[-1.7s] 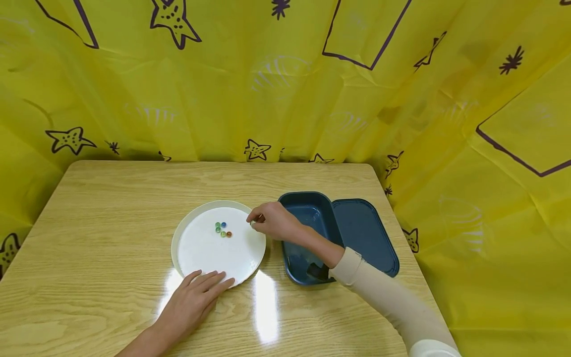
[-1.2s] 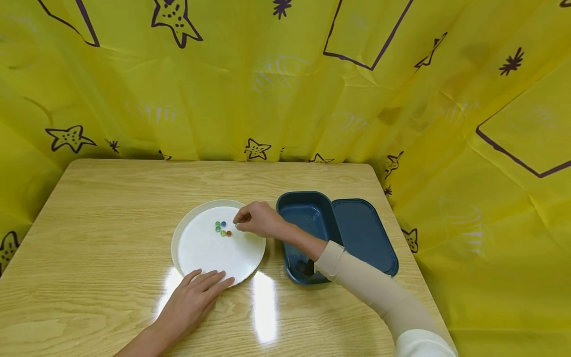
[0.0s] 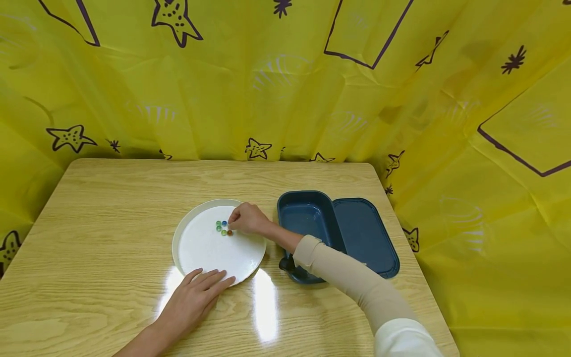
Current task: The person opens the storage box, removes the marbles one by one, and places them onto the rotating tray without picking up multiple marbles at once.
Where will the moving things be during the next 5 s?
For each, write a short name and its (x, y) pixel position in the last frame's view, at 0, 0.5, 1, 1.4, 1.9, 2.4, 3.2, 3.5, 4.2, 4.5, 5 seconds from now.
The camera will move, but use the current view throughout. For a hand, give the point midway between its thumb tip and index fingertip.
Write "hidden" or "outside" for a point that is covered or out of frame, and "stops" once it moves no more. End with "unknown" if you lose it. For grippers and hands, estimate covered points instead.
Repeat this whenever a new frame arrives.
right hand: (233, 228) (231, 229) (232, 229) (234, 222) (251, 214) (290, 226) (322, 261) (327, 268) (333, 267) stops

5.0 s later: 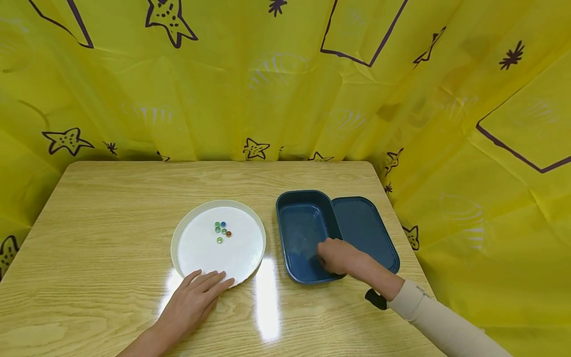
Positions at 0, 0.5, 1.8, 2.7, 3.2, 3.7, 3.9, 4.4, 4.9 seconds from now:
red glass marble: hidden hidden (253, 224) (224, 237) (224, 239) (226, 242) (226, 243) stops
right hand: (330, 265) (317, 252) (256, 226) (229, 239) (229, 242) (230, 244) (230, 245) (230, 244) (248, 228)

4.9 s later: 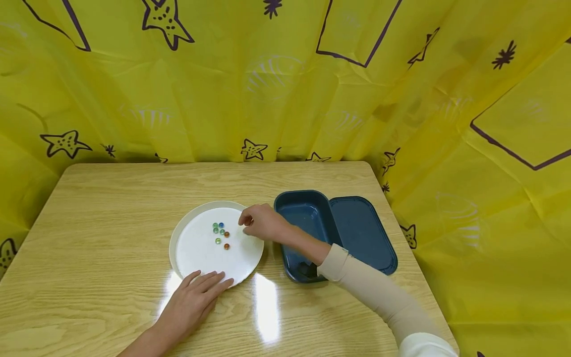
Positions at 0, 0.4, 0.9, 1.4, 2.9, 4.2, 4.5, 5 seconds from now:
yellow-green glass marble: hidden hidden (330, 264) (330, 264) hidden hidden (284, 222) (256, 216)
right hand: (246, 229) (274, 219) (301, 231) (320, 251) (331, 257) (303, 231) (288, 223) (261, 217)

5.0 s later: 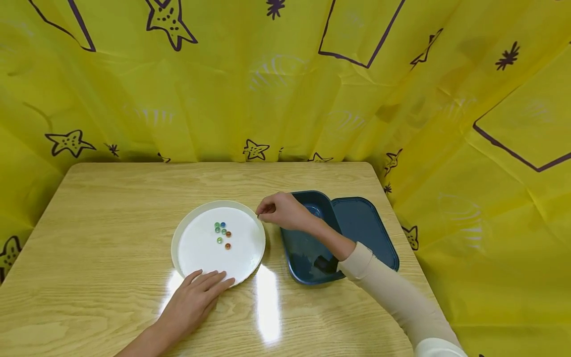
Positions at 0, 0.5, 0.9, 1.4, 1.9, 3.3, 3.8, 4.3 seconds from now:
yellow-green glass marble: (258, 216) (238, 216) (231, 220) (229, 224) stops
right hand: (263, 217) (241, 216) (234, 220) (233, 225) (233, 228) (255, 212) (284, 220) (309, 243)

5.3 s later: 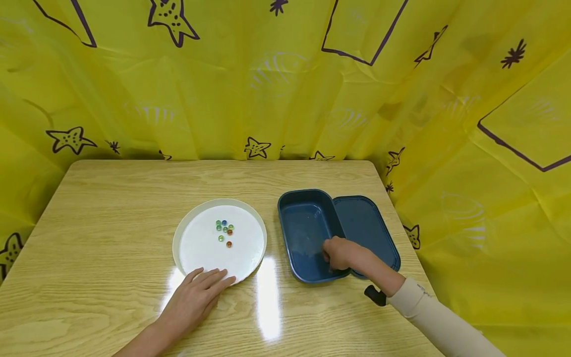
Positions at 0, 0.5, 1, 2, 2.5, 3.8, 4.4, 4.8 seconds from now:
clear greenish glass marble: hidden hidden hidden (299, 228) (267, 220) (218, 226) (216, 233) (215, 234)
right hand: (335, 268) (333, 266) (334, 261) (304, 231) (273, 222) (224, 227) (223, 234) (223, 235)

